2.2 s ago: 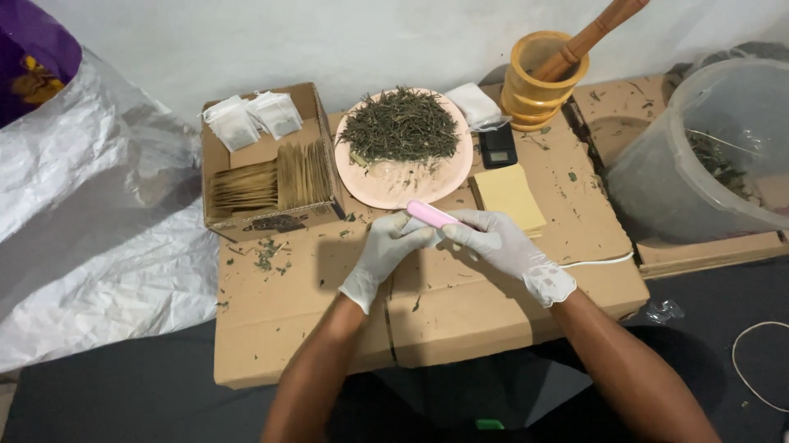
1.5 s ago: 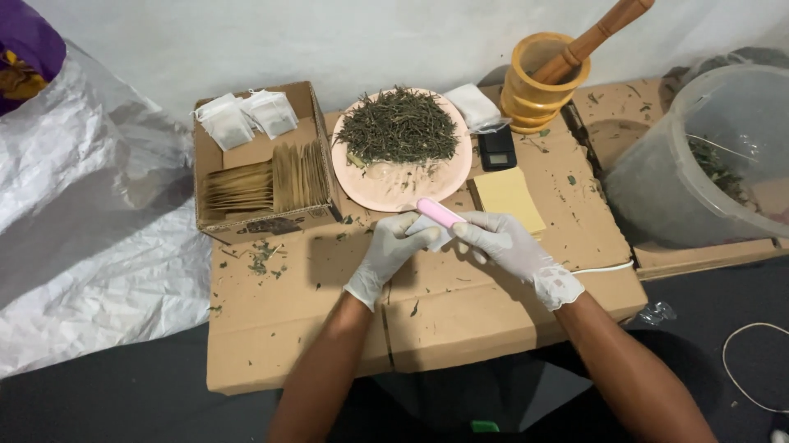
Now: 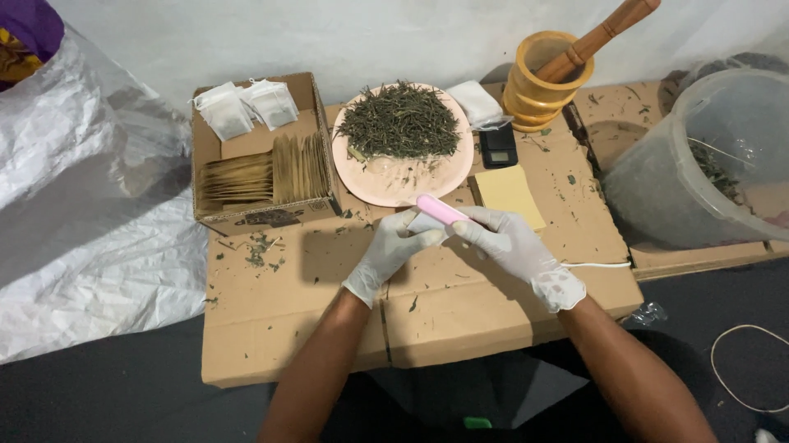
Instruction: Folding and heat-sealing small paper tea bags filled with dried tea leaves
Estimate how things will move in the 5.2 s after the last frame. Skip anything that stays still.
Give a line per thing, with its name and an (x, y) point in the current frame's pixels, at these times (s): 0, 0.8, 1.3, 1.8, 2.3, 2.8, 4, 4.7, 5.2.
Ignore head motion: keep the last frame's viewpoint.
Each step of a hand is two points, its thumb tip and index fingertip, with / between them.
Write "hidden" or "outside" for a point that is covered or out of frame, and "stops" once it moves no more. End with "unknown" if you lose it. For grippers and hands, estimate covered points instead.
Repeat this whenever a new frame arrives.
pink mini heat sealer: (446, 213) (433, 229) (438, 226) (443, 218) (433, 220) (408, 235) (423, 234) (560, 182) (574, 189)
white tea bag: (428, 225) (426, 230) (428, 232) (438, 226) (441, 228) (436, 235) (437, 239) (430, 221) (424, 216)
left hand: (443, 239)/(433, 233) (443, 240)/(436, 225) (442, 239)/(438, 226) (447, 245)/(445, 231) (441, 240)/(442, 228) (444, 235)/(442, 227) (446, 232)/(442, 232) (436, 220)/(433, 225) (432, 214)/(425, 222)
right hand: (453, 228)/(449, 213) (444, 241)/(443, 217) (449, 236)/(449, 212) (459, 223)/(457, 203) (462, 224)/(459, 205) (452, 234)/(451, 212) (453, 237)/(449, 210) (552, 196)/(564, 173) (560, 203)/(583, 182)

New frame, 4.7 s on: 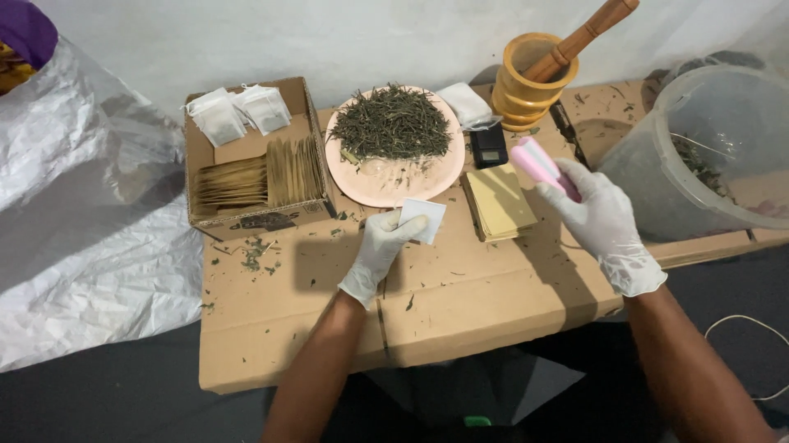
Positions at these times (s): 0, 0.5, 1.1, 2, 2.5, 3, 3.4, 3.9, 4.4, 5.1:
pink mini heat sealer: (547, 172) (561, 182) (548, 186) stops
white tea bag: (423, 220) (416, 215) (410, 210) (410, 210) (410, 210) (417, 217) (420, 220) (431, 231) (433, 239) (426, 234)
kraft paper sachet: (499, 198) (499, 198) (499, 198) (499, 198) (507, 203) (515, 171) (469, 206) (442, 243) (446, 259) (434, 257)
left hand: (429, 218)/(425, 223) (424, 213)/(417, 221) (417, 202)/(411, 213) (417, 205)/(412, 215) (417, 207)/(411, 215) (426, 217)/(419, 226) (436, 220)/(429, 222) (433, 238)/(428, 240) (434, 251)/(427, 257) (436, 243)/(418, 255)
right hand: (541, 193)/(552, 170) (549, 200)/(570, 179) (534, 205)/(559, 181) (509, 246)/(497, 197) (525, 237)/(503, 196) (537, 188)/(541, 128) (488, 204)/(485, 154) (460, 227)/(449, 184) (431, 245)/(403, 196) (440, 228)/(413, 185)

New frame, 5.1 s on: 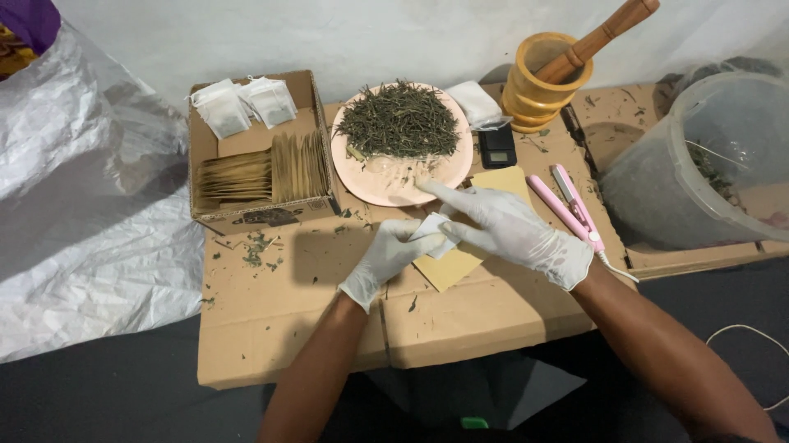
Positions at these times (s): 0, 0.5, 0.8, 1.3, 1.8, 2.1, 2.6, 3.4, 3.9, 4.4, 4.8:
white tea bag: (434, 234) (450, 227) (502, 181) (449, 216) (484, 244) (486, 255) (497, 253) (492, 257) stops
kraft paper sachet: (449, 261) (442, 254) (426, 232) (429, 231) (444, 216) (458, 213) (462, 232) (467, 225) (471, 234) stops
left hand: (444, 243)/(425, 255) (431, 229)/(428, 238) (419, 225)/(415, 226) (381, 181)/(420, 216) (433, 206)/(420, 215) (477, 212)/(448, 215) (468, 208)/(453, 209) (475, 261)/(490, 177) (486, 270)/(492, 192) (487, 263)/(493, 201) (493, 265)/(490, 201)
right hand: (448, 228)/(423, 183) (474, 216)/(451, 216) (529, 183)/(497, 175) (458, 229)/(456, 219) (475, 222)/(490, 223) (467, 229)/(485, 229) (473, 219)/(490, 237) (480, 229)/(485, 240) (472, 241)/(482, 248) (483, 242)/(481, 250) (490, 238)/(478, 237)

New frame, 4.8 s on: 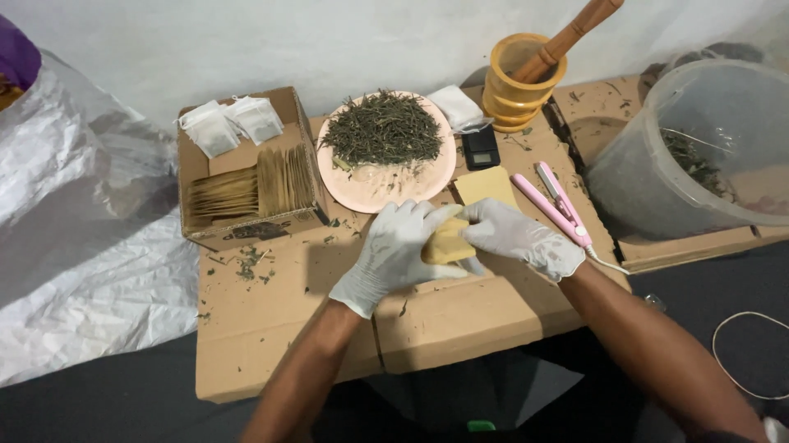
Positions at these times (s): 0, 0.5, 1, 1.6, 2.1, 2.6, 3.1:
white tea bag: (473, 265) (492, 201) (458, 218) (436, 212) (424, 209) (416, 207) (426, 210)
kraft paper sachet: (449, 241) (426, 231) (428, 235) (412, 230) (404, 228) (401, 224) (404, 219)
left hand: (468, 268)/(460, 205) (447, 260)/(424, 200) (453, 272)/(429, 204) (449, 257)/(411, 199) (439, 247)/(399, 192) (429, 232)/(395, 186) (422, 232)/(403, 189)
right hand: (467, 242)/(456, 241) (490, 195)/(486, 173) (451, 220)/(454, 198) (432, 215)/(429, 198) (423, 211)/(426, 196) (418, 214)/(419, 208) (410, 237)/(406, 217)

